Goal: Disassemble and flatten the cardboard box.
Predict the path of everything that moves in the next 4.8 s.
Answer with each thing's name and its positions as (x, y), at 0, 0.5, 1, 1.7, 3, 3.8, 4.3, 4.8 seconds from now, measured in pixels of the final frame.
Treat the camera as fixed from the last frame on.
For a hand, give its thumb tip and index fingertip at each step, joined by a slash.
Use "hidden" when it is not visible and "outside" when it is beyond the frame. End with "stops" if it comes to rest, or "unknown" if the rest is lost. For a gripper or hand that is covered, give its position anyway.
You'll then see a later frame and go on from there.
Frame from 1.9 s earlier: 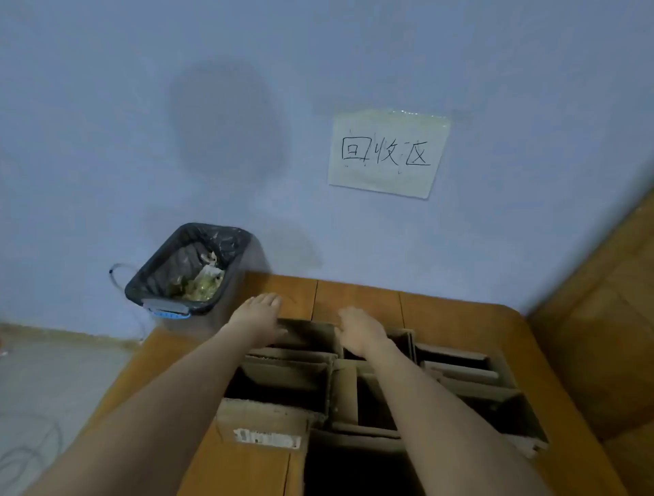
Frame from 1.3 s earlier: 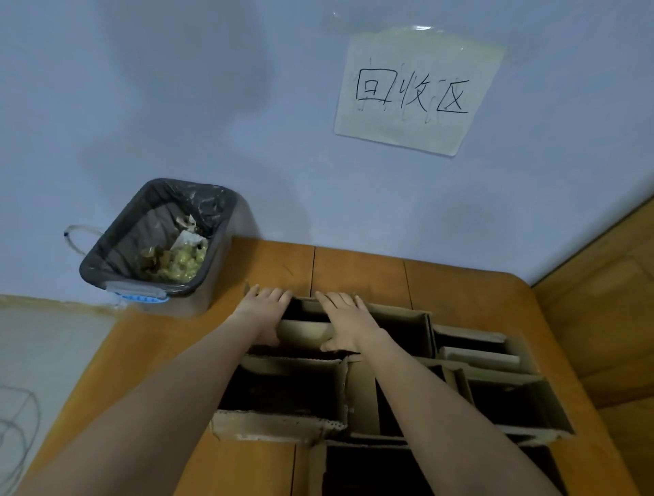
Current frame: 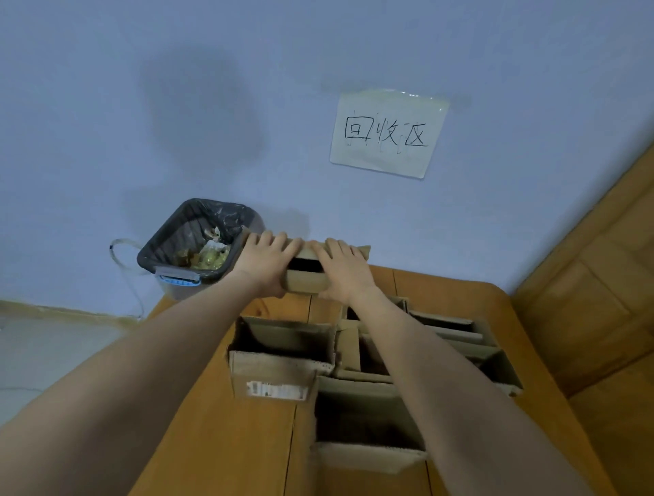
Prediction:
small brown cardboard box: (305, 268) (271, 312) (173, 463) outside outside outside (81, 416) (152, 433)
left hand: (286, 290)/(299, 238) (249, 334)/(263, 265) (150, 484)/(174, 397) outside/(146, 493) outside/(133, 453) (102, 475)/(98, 398) (113, 411)/(137, 360) (157, 450)/(197, 419)
right hand: (318, 292)/(313, 241) (291, 342)/(294, 271) (208, 494)/(206, 405) outside outside/(136, 445) (95, 464)/(111, 401) (108, 434)/(136, 377) (183, 474)/(205, 430)

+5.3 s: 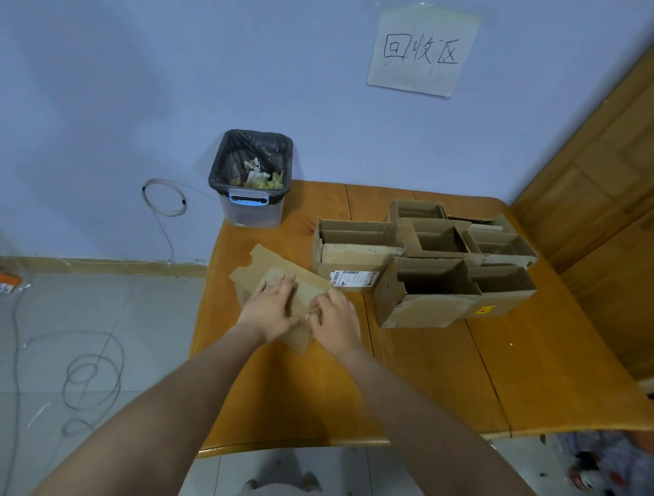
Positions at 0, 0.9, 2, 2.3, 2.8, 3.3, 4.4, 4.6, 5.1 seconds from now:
right hand: (312, 311)/(313, 306) (311, 296)/(303, 279) (311, 292)/(302, 280) (312, 292)/(302, 282) (315, 293)/(303, 276) (311, 291)/(301, 281) stops

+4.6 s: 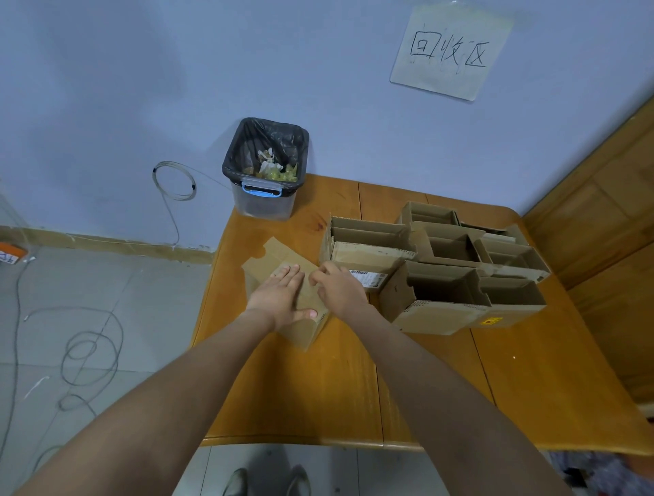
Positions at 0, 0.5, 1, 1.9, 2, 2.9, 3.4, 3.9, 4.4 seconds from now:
small brown cardboard box: (290, 291) (290, 292) (290, 291) (292, 290) (291, 291) (290, 293) (294, 292) (343, 331) (328, 357)
strip of yellowish packing tape: hidden hidden hidden hidden hidden hidden (339, 299) (345, 289) (352, 318)
left hand: (318, 309)/(302, 264) (319, 310)/(303, 265) (319, 309)/(302, 263) (319, 309)/(302, 263) (319, 310)/(302, 263) (319, 309)/(302, 264) (319, 309)/(303, 265) (349, 328)/(357, 271) (319, 332)/(321, 295)
right hand: (321, 282)/(313, 279) (324, 286)/(310, 277) (312, 275)/(309, 277) (339, 291)/(332, 297) (343, 292)/(333, 295) (317, 319)/(319, 310) (348, 306)/(344, 308) (360, 269)/(352, 277) (369, 313)/(361, 318)

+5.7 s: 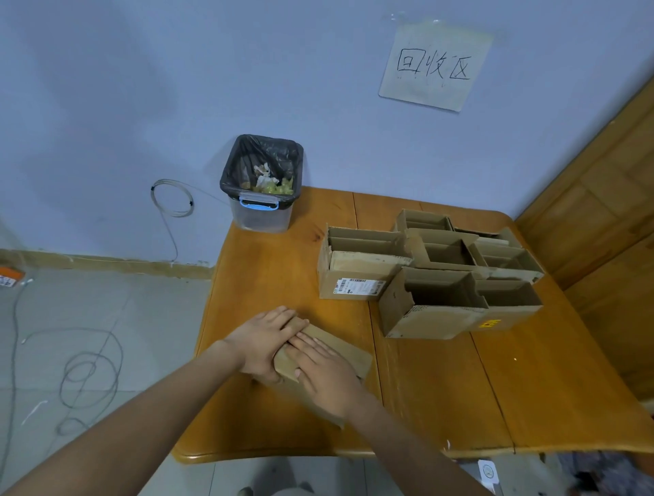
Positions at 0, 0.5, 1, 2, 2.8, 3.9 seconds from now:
small brown cardboard box: (317, 366) (292, 363) (314, 386) (310, 374) (308, 379) (305, 374)
left hand: (284, 379)/(306, 315) (264, 385)/(282, 315) (277, 401)/(302, 337) (271, 380)/(288, 325) (284, 391)/(292, 324) (282, 389)/(292, 325)
right hand: (296, 365)/(284, 337) (274, 366)/(260, 341) (314, 383)/(287, 362) (301, 366)/(284, 342) (347, 400)/(329, 381) (316, 400)/(306, 368)

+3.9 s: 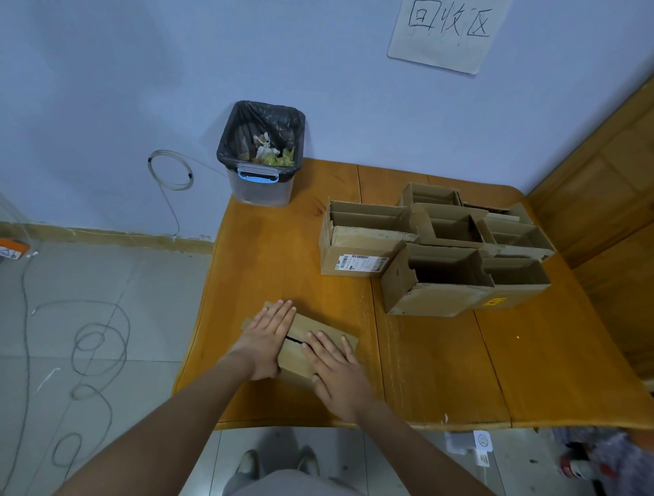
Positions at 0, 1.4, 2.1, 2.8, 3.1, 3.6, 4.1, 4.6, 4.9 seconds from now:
small brown cardboard box: (305, 350) (309, 354) (309, 355) (291, 322) (292, 299) (285, 282) (288, 272) stops
strip of yellowish packing tape: hidden (348, 365) (342, 362) (372, 331) (337, 295) (327, 271) (319, 250) (302, 223) (290, 168)
left hand: (282, 364)/(292, 301) (281, 364)/(291, 301) (281, 364)/(290, 301) (266, 330)/(264, 275) (270, 313)/(268, 257) (270, 293)/(271, 242) (272, 285)/(280, 237) (281, 283)/(280, 234) (290, 285)/(278, 239)
right hand: (315, 375)/(305, 344) (361, 382)/(348, 367) (356, 375)/(339, 362) (370, 336)/(362, 322) (326, 296)/(335, 297) (313, 260)/(310, 269) (317, 246)/(312, 235) (301, 209)/(308, 229) (292, 159)/(286, 158)

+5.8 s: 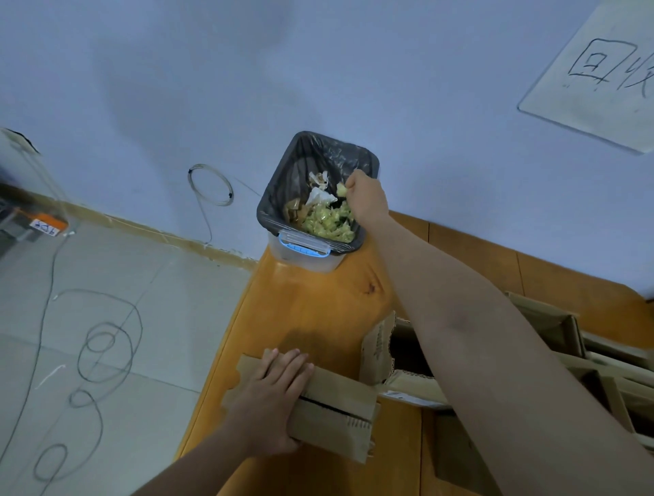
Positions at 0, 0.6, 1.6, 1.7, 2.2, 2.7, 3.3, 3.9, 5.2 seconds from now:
small brown cardboard box: (312, 407) (311, 410) (305, 423) (305, 424) (313, 432) (314, 460) (317, 480) (313, 486) (311, 469)
left hand: (304, 458)/(301, 385) (311, 452)/(306, 372) (307, 417)/(315, 377) (310, 427)/(317, 382) (289, 467)/(323, 379) outside/(324, 404) outside/(326, 405) outside/(338, 418) outside/(326, 432)
right hand: (359, 190)/(349, 187) (354, 245)/(353, 240) (317, 450)/(327, 403) (316, 454)/(326, 407) (313, 468)/(323, 422) outside/(334, 461) outside (322, 495)/(348, 440) (336, 461)/(347, 412)

